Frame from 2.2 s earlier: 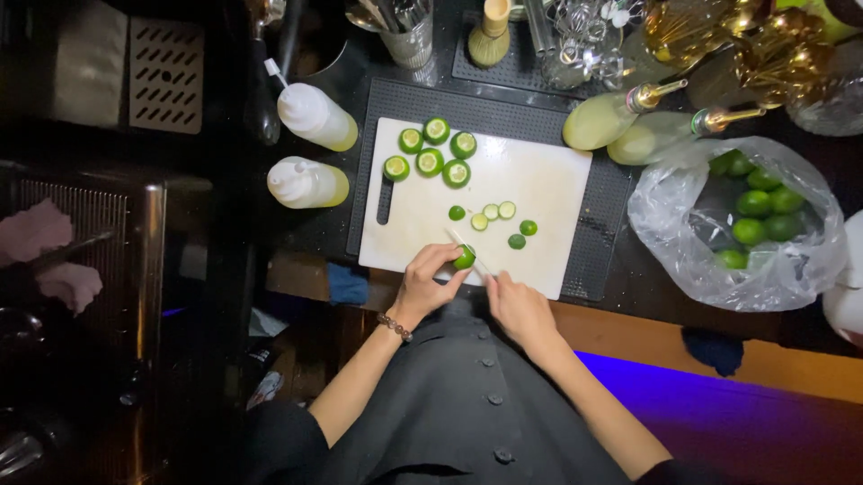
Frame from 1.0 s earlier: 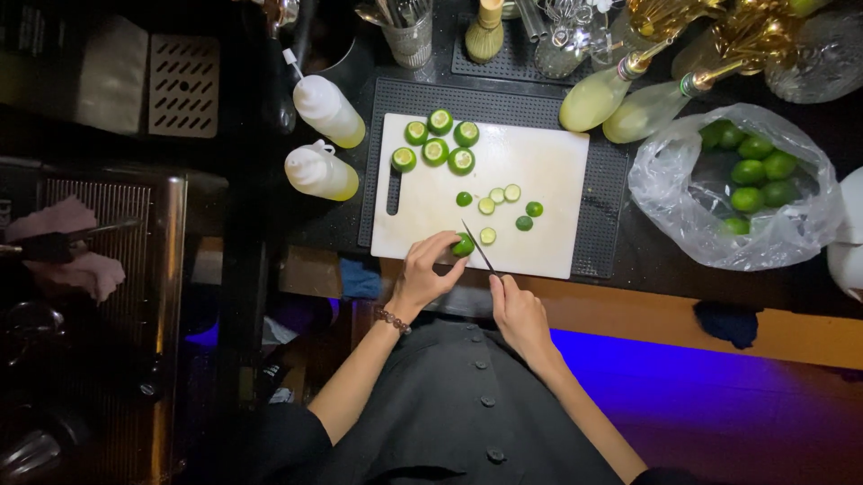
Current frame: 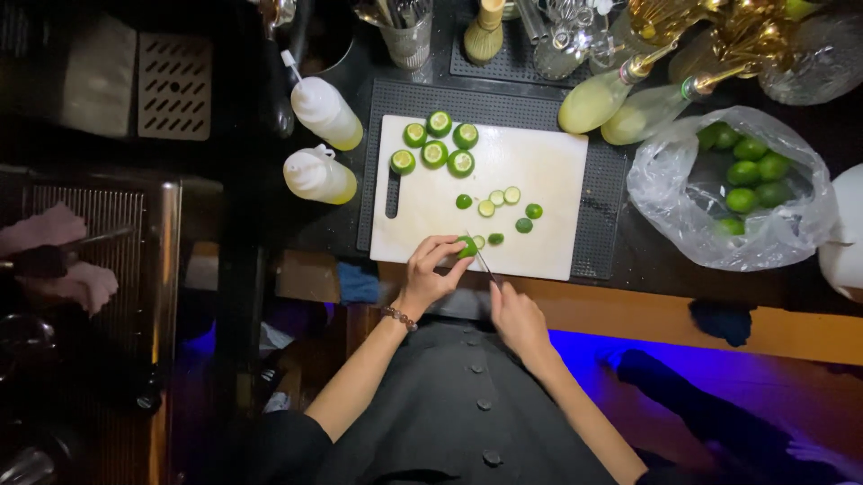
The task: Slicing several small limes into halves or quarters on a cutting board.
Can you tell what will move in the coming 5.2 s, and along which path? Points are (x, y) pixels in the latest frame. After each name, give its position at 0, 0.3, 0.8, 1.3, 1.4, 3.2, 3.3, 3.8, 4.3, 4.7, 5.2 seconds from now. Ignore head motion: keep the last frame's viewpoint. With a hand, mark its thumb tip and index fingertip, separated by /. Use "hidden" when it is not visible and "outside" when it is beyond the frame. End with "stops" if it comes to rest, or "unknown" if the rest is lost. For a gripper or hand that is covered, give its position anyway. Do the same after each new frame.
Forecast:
small kitchen knife: (488, 268) (487, 273) (483, 264) (483, 259) (485, 264) (582, 163) (566, 170) (562, 217) (557, 268) (571, 271) (569, 270)
small green lime: (465, 247) (470, 250) (472, 248) (475, 246) (474, 246) (535, 177) (539, 184) (532, 239) stops
left hand: (467, 259)/(462, 245) (468, 262)/(462, 245) (470, 261)/(464, 249) (472, 258)/(467, 246) (472, 258)/(466, 248) (524, 177)/(533, 157) (530, 194)/(545, 167) (542, 256)/(533, 228) (529, 255)/(523, 230) stops
right hand: (496, 285)/(504, 296) (495, 293)/(499, 303) (492, 290)/(502, 302) (487, 280)/(499, 290) (489, 281)/(500, 291) (559, 198)/(568, 186) (555, 194)/(564, 180) (552, 250)/(559, 236) (569, 296)/(572, 301) stops

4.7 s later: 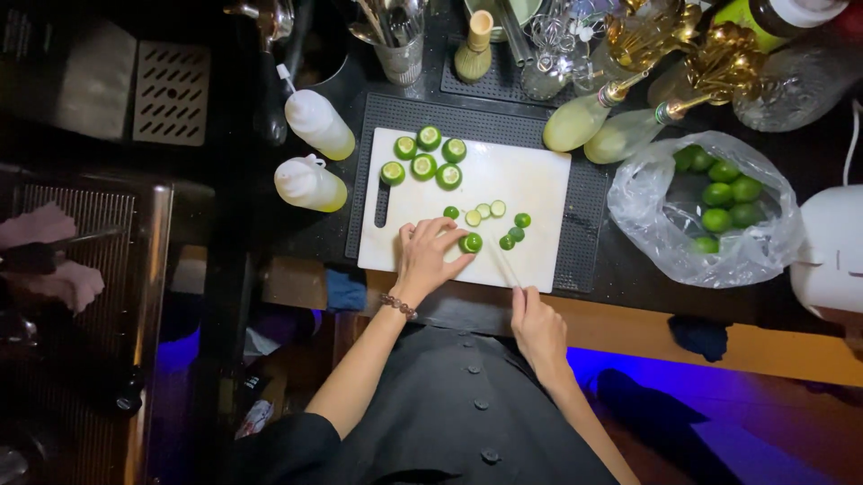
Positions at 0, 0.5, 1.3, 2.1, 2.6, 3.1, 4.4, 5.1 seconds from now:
small kitchen knife: (510, 272) (509, 272) (495, 271) (492, 273) (491, 269) (490, 268) (472, 267) hidden
small green lime: (471, 242) (469, 243) (466, 241) (467, 236) (463, 241) (459, 238) (438, 237) hidden
left hand: (471, 257)/(464, 236) (471, 257)/(464, 236) (475, 252)/(459, 238) (467, 252)/(463, 229) (468, 255)/(460, 235) (463, 251)/(453, 234) (441, 252)/(433, 228) unknown
right hand: (514, 294)/(520, 298) (512, 294)/(516, 297) (502, 291)/(514, 300) (505, 297)/(517, 306) (496, 287)/(504, 292) (499, 289)/(511, 295) (490, 292)/(503, 298) unknown

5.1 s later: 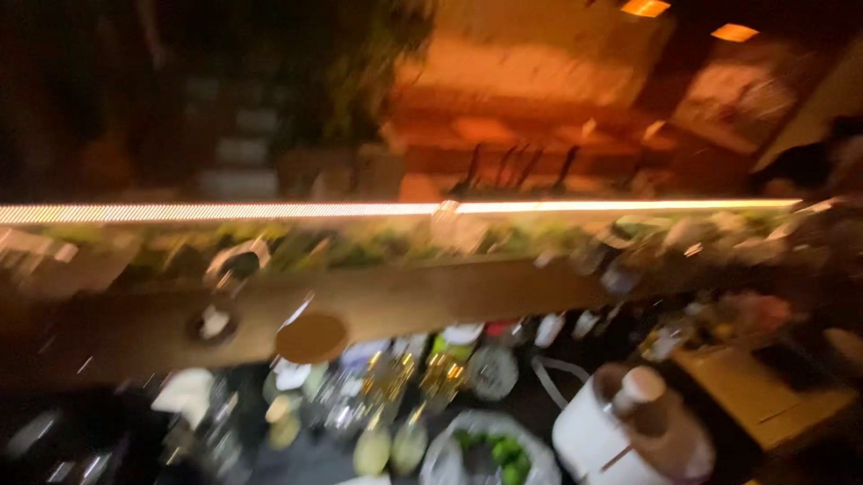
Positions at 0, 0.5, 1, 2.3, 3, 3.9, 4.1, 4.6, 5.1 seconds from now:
small green lime: hidden hidden (403, 452) (335, 484) stops

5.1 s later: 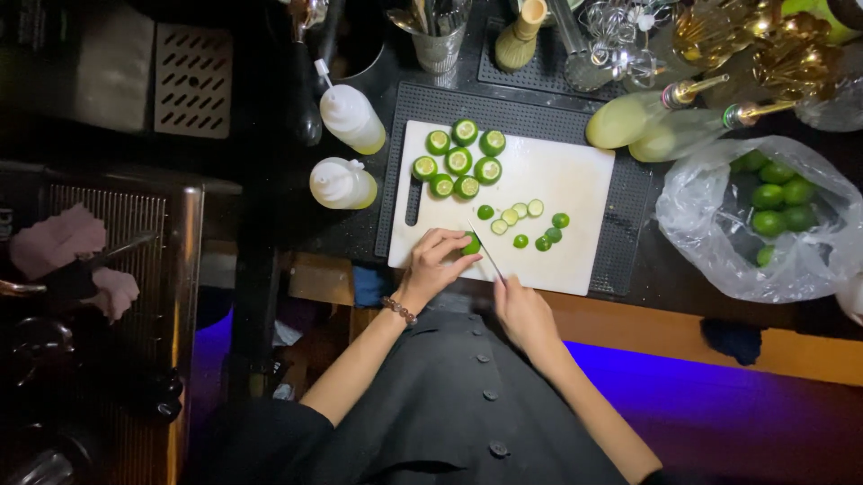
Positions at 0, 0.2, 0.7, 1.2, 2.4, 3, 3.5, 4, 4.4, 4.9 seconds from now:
small kitchen knife: (492, 263) (491, 269) (494, 273) (488, 265) (480, 259) (468, 258) (472, 284) (463, 277) (473, 303) (479, 286)
small green lime: (469, 244) (466, 246) (470, 251) (473, 245) (477, 245) (467, 240) (442, 244) (433, 249) (399, 230) (399, 230)
green lime half: hidden hidden hidden hidden hidden hidden (470, 252) (470, 252) (461, 261) (434, 274)
left hand: (476, 257)/(468, 239) (472, 257)/(464, 241) (471, 263)/(465, 243) (467, 258)/(465, 243) (467, 259)/(465, 246) (458, 252)/(456, 236) (442, 255)/(437, 234) (433, 263)/(434, 229) (465, 266)/(455, 240) (438, 286)/(427, 267)
right hand: (498, 282)/(508, 290) (494, 288)/(501, 291) (501, 295)/(505, 303) (491, 285)/(501, 294) (486, 281)/(493, 288) (477, 282)/(486, 291) (486, 307)/(490, 319) (479, 300)/(495, 310) (483, 318)/(497, 331) (492, 304)/(501, 315)

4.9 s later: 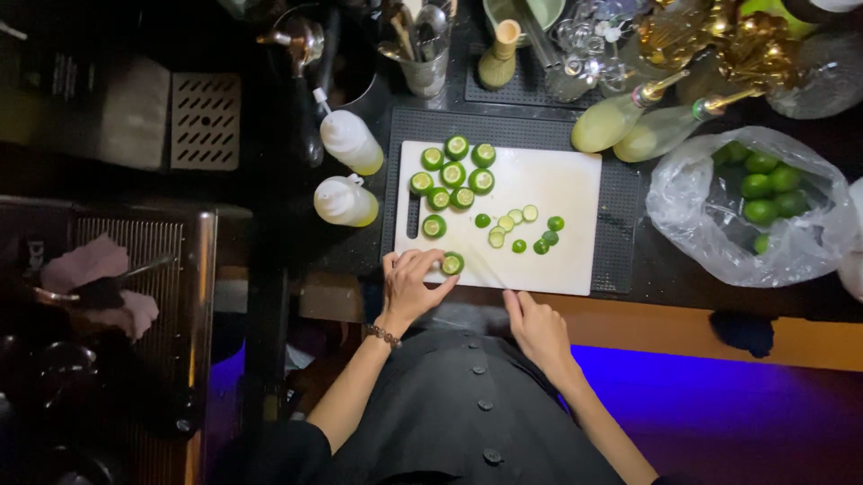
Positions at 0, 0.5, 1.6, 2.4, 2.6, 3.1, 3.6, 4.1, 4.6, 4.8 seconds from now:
small kitchen knife: (496, 280) (493, 302) (467, 407) (490, 274) (472, 267) (461, 276) (470, 276) (463, 266) (473, 272) (476, 269)
green lime half: (452, 264) (457, 261) (507, 168) stops
small green lime: (759, 212) (759, 212) (843, 257) (464, 244) (437, 240) (427, 242) (434, 234) (426, 234) (424, 247) (423, 241)
left hand: (455, 276)/(445, 257) (458, 272)/(453, 252) (714, 253)/(726, 238) (451, 248)/(453, 229) (445, 258)/(441, 239) (440, 265)/(435, 252) (446, 261)/(441, 250) (446, 260)/(441, 248) (446, 270)/(440, 244) (447, 269)/(441, 243)
right hand: (509, 298)/(518, 310) (512, 324)/(527, 339) (450, 424)/(460, 415) (498, 299)/(501, 310) (479, 289)/(480, 295) (465, 295)/(475, 306) (473, 295)/(485, 306) (469, 290)/(479, 303) (479, 295)/(483, 310) (484, 291)/(483, 300)

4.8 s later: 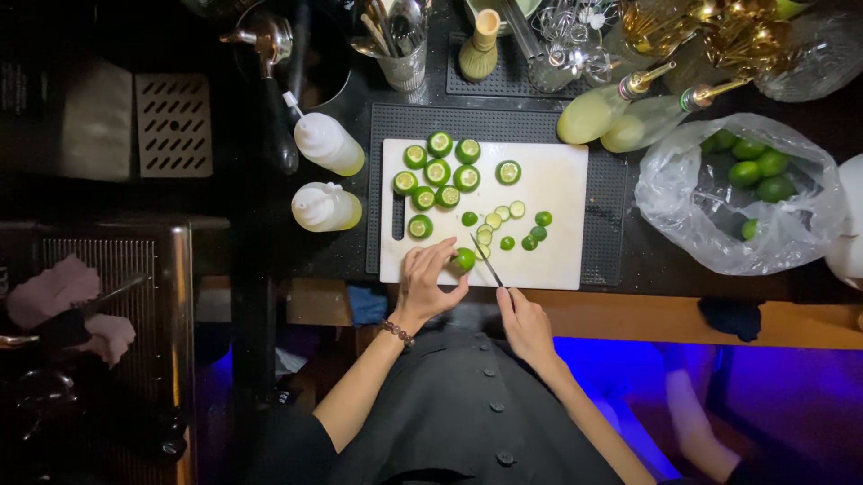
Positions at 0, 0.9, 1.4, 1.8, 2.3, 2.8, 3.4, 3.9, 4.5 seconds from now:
small kitchen knife: (492, 269) (479, 265) (491, 280) (487, 280) (507, 273) (478, 274) (477, 265) (476, 267) (469, 277)
left hand: (465, 274)/(457, 249) (464, 272)/(458, 256) (467, 274)/(460, 259) (468, 278)/(461, 261) (460, 276)/(453, 260) (463, 273)/(456, 260) (463, 272)/(459, 260) (461, 269)/(456, 256) (447, 272)/(439, 259)
right hand: (503, 291)/(503, 300) (490, 280)/(502, 294) (499, 295)/(506, 312) (498, 301)/(504, 315) (514, 297)/(516, 311) (488, 295)/(498, 309) (489, 289)/(496, 300) (486, 287)/(495, 302) (479, 295)/(490, 311)

